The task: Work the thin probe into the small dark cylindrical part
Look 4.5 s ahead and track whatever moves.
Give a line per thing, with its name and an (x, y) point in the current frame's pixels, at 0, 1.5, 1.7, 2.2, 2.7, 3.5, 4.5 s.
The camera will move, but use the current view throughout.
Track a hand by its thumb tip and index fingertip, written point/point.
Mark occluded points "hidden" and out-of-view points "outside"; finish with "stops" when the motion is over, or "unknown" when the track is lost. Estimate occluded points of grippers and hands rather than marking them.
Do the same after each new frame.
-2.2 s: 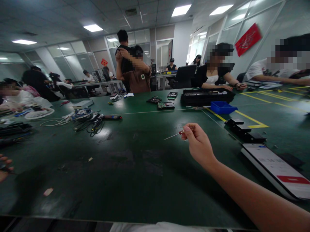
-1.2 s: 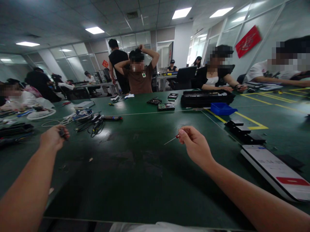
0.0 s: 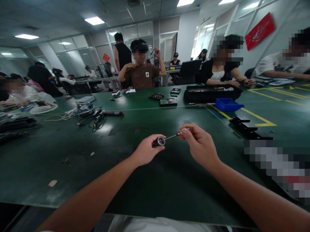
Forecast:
left hand: (164, 148)/(166, 138) (160, 146)/(163, 137) (161, 146)/(164, 137) (162, 147)/(164, 138) (162, 147)/(164, 138) (162, 148)/(166, 138) (164, 149)/(162, 144)
right hand: (182, 130)/(179, 130) (178, 135)/(171, 135) (176, 133)/(172, 133) (178, 133)/(173, 130) (178, 134)/(176, 130) (180, 130)/(178, 134) (182, 130)/(180, 132)

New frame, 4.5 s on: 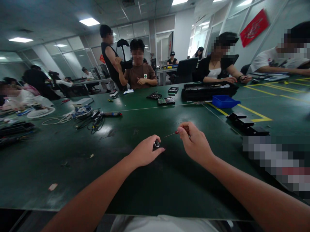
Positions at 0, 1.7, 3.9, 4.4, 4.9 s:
small dark cylinder with silver rim: (155, 145) (76, 136) hidden hidden (69, 126)
left hand: (163, 148)/(161, 143) (80, 127)/(82, 129) unknown

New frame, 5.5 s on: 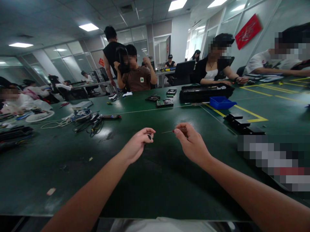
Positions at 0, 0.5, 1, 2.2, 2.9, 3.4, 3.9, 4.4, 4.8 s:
thin metal probe with red handle: (173, 131) (170, 136) (169, 136) (170, 140) (169, 139) (169, 140) (174, 135) (171, 136) (170, 137)
small dark cylinder with silver rim: (148, 137) (153, 143) (153, 141) (154, 144) stops
left hand: (149, 143)/(154, 133) (157, 148)/(159, 139) (157, 145)/(158, 136) (158, 148)/(159, 139) stops
right hand: (176, 129)/(175, 129) (174, 133)/(172, 131) (171, 135)/(171, 136) (172, 135)/(168, 133) (172, 134)/(169, 136) (172, 134)/(169, 134) (179, 126)/(177, 130) (174, 129)/(172, 133) (171, 132)/(173, 136)

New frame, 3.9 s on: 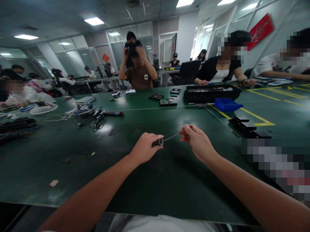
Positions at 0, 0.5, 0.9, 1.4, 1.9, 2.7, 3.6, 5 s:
right hand: (184, 125)/(181, 130) (179, 129)/(177, 132) (176, 131)/(177, 136) (177, 132)/(174, 130) (175, 133)/(175, 133) (183, 126)/(180, 131) (180, 128)/(178, 131) (181, 127)/(179, 130)

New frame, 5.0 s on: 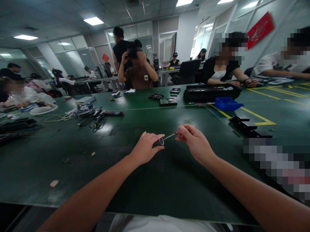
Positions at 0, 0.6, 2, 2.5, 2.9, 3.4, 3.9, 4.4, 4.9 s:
right hand: (181, 127)/(179, 129) (180, 127)/(178, 130) (176, 130)/(177, 136) (178, 131)/(173, 129) (177, 133)/(174, 128) (177, 133)/(175, 133) (176, 132)/(173, 134) (177, 132)/(172, 132) (177, 131)/(175, 130)

